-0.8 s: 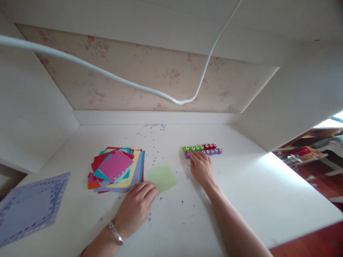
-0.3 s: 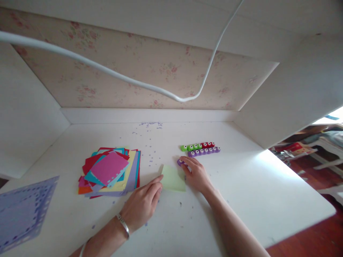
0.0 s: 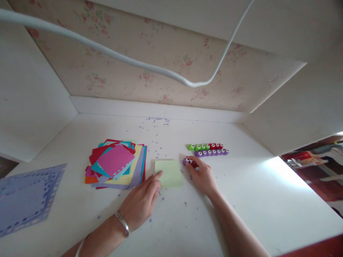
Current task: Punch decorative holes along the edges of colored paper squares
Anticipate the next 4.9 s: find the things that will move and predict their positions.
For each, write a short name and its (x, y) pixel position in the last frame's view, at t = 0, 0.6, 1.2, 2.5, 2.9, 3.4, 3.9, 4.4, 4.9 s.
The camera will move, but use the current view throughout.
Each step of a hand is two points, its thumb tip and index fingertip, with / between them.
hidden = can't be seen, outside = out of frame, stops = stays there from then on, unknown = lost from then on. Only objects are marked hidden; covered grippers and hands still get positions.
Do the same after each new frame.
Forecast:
purple craft punch: (187, 161) (182, 163) (181, 163) (180, 165) (178, 164) stops
left hand: (157, 189)/(163, 183) (156, 190)/(164, 180) (158, 191)/(164, 179) (159, 193)/(166, 181) (161, 194)/(167, 186) (162, 198)/(168, 187) stops
right hand: (188, 163)/(187, 159) (185, 166)/(182, 160) (185, 166)/(182, 160) (184, 167)/(179, 161) (183, 156)/(180, 157) (179, 162)/(177, 163) stops

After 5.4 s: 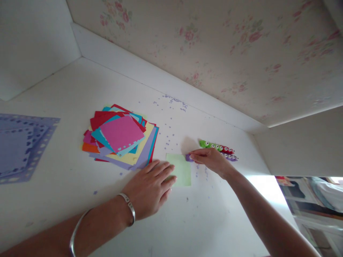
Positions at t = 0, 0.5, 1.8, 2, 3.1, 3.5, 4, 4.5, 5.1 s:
purple craft punch: (189, 157) (189, 157) (198, 157) (213, 135) (192, 126) (198, 127) (209, 132) (187, 149) (188, 149)
left hand: (171, 189)/(178, 179) (172, 189)/(179, 178) (170, 190)/(181, 181) (170, 190)/(181, 181) (169, 190)/(180, 182) (170, 192)/(180, 182) (170, 191)/(180, 182) (171, 191)/(179, 182) (189, 194)/(196, 187)
right hand: (191, 156)/(188, 155) (190, 156)/(190, 158) (200, 161)/(196, 156) (213, 140)/(210, 133) (192, 128)/(189, 124) (199, 127)/(194, 122) (211, 133)/(205, 129) (192, 154)/(183, 147) (248, 151)/(241, 147)

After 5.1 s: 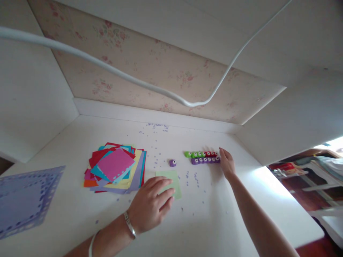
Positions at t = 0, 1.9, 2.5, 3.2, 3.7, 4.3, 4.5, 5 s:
purple craft punch: (173, 163) (173, 163) (173, 163) (210, 155) stops
purple craft punch: (195, 161) (195, 161) (195, 161) (195, 161) (195, 161) (147, 133) (146, 133) (172, 154)
bunch of green, red and purple craft punches: (204, 157) (158, 132) (161, 132) stops
right hand: (222, 150)/(219, 148) (171, 127)/(168, 129) (176, 145)/(174, 143) (207, 154)/(206, 150) (215, 160)/(215, 159) (149, 135)/(145, 130) (148, 134)/(144, 134) (173, 156)/(171, 151)

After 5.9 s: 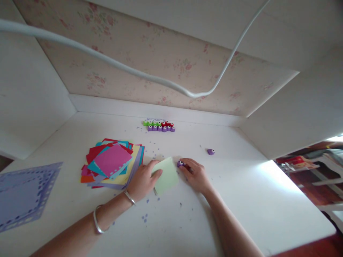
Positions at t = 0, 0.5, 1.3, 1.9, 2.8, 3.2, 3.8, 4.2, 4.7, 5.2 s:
light green paper square: (165, 176) (166, 178) (166, 180) (166, 181) (166, 183) (168, 181) stops
purple craft punch: (180, 165) (178, 164) (176, 167) (176, 166) (173, 169) (171, 168) (169, 173) (167, 172) stops
left hand: (160, 170)/(160, 163) (161, 170)/(161, 165) (162, 172)/(162, 166) (162, 172)/(162, 167) (162, 174)/(162, 167) (168, 190)/(169, 179) (170, 196)/(171, 185) stops
right hand: (182, 167)/(179, 162) (181, 167)/(178, 160) (181, 169)/(177, 163) (181, 169)/(177, 164) (179, 171)/(174, 166) (180, 167)/(175, 161) (176, 171)/(174, 169) (173, 169)/(173, 167) stops

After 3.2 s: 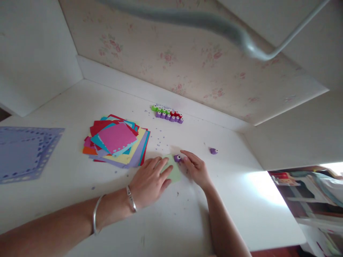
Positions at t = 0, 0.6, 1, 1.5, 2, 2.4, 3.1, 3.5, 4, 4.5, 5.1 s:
purple craft punch: (177, 158) (177, 162) (176, 161) (176, 161) (175, 161) (176, 160) (185, 161) (195, 159) (209, 150) stops
left hand: (170, 178)/(173, 167) (170, 184)/(173, 174) (171, 186)/(173, 175) (171, 186)/(172, 175) (170, 186)/(173, 175) (171, 186)/(174, 175) (171, 186)/(175, 175) (171, 186)/(175, 175) (171, 186)/(175, 176) (169, 182)/(174, 170) (169, 182)/(172, 169)
right hand: (185, 158)/(180, 152) (180, 161)/(178, 159) (177, 159)/(177, 158) (176, 159)/(177, 159) (174, 159)/(177, 160) (176, 159)/(178, 159) (187, 158)/(185, 158) (196, 160)/(194, 160) (214, 152)/(209, 150) (187, 165)/(184, 163) (182, 169)/(181, 166)

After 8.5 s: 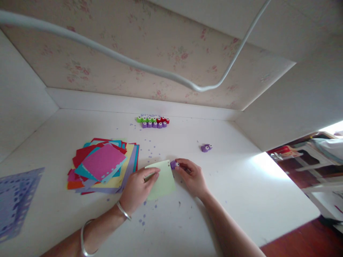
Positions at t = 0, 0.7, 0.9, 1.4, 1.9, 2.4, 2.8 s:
purple craft punch: (174, 164) (173, 166) (172, 167) (167, 170) (161, 173) stops
left hand: (158, 174)/(160, 172) (158, 175)/(161, 171) (158, 175)/(162, 170) (159, 178)/(162, 170) (167, 198)/(168, 183) stops
right hand: (177, 167)/(176, 162) (176, 169)/(174, 164) (176, 169)/(174, 165) (173, 171)/(171, 167) (171, 168)/(169, 168) stops

